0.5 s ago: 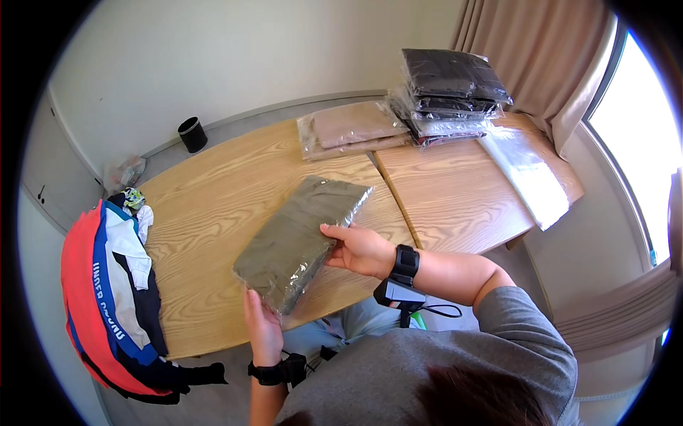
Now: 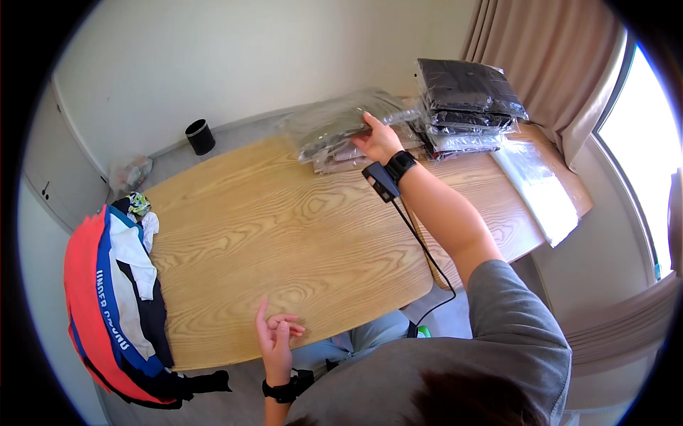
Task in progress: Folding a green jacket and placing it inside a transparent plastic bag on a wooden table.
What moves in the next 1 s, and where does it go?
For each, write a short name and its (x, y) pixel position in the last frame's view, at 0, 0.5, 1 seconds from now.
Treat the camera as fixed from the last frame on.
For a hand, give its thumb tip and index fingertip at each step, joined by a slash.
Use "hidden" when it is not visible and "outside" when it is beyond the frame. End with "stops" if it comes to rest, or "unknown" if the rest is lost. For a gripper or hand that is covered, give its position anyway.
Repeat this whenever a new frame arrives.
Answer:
green jacket in clear plastic bag: (347, 121) (363, 131) (361, 131)
right hand: (364, 117)/(358, 119) (379, 133)/(380, 138) (337, 198)/(334, 199)

